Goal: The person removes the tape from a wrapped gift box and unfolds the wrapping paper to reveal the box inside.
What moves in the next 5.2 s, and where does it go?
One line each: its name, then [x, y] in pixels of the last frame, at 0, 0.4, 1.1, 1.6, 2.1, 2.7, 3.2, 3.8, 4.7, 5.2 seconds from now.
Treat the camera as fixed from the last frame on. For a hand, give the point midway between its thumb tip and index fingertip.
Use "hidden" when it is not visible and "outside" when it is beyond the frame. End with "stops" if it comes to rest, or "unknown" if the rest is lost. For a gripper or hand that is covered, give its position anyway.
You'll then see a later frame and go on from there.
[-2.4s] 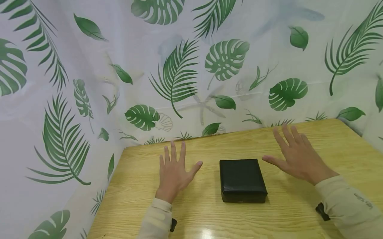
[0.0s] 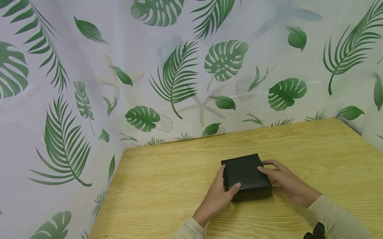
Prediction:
gift box wrapped in black paper: [247, 176] [247, 174] [249, 172] [249, 171] [243, 172] [240, 173] [242, 174] [240, 176] stops
left hand: [234, 167] [236, 169] [239, 166] [238, 164] [235, 158] [231, 159] [225, 162] [225, 166] [224, 165] [235, 164]
right hand: [260, 160] [264, 159] [261, 157] [261, 156] [255, 161] [253, 165] [257, 161] stops

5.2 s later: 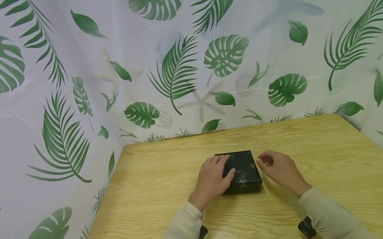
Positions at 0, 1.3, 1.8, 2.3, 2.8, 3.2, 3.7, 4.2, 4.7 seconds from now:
left hand: [235, 159] [248, 164] [249, 165] [248, 164] [249, 165] stops

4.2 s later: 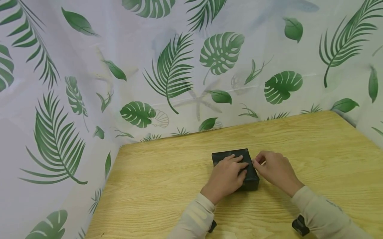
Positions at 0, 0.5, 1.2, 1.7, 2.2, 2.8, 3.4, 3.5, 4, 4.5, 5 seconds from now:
left hand: [249, 162] [249, 162] [248, 162] [249, 162] [248, 162] [241, 162] [222, 159] stops
right hand: [255, 159] [257, 159] [258, 159] [261, 159] [261, 158] [253, 151] [243, 162] stops

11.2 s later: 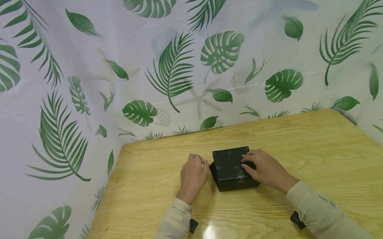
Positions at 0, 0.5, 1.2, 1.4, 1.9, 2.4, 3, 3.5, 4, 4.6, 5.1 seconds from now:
left hand: [210, 159] [212, 159] [238, 169] stops
right hand: [243, 162] [243, 162] [242, 165] [240, 173] [241, 174] stops

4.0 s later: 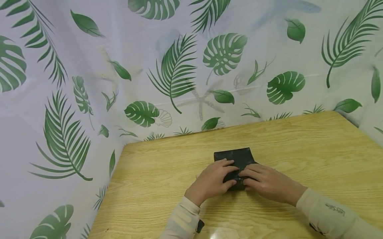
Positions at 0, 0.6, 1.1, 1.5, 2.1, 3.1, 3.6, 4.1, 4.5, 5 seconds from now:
right hand: [246, 180] [246, 178] [245, 178] [246, 180] [244, 178] [244, 175] [245, 173] [245, 172] [245, 171] [247, 179]

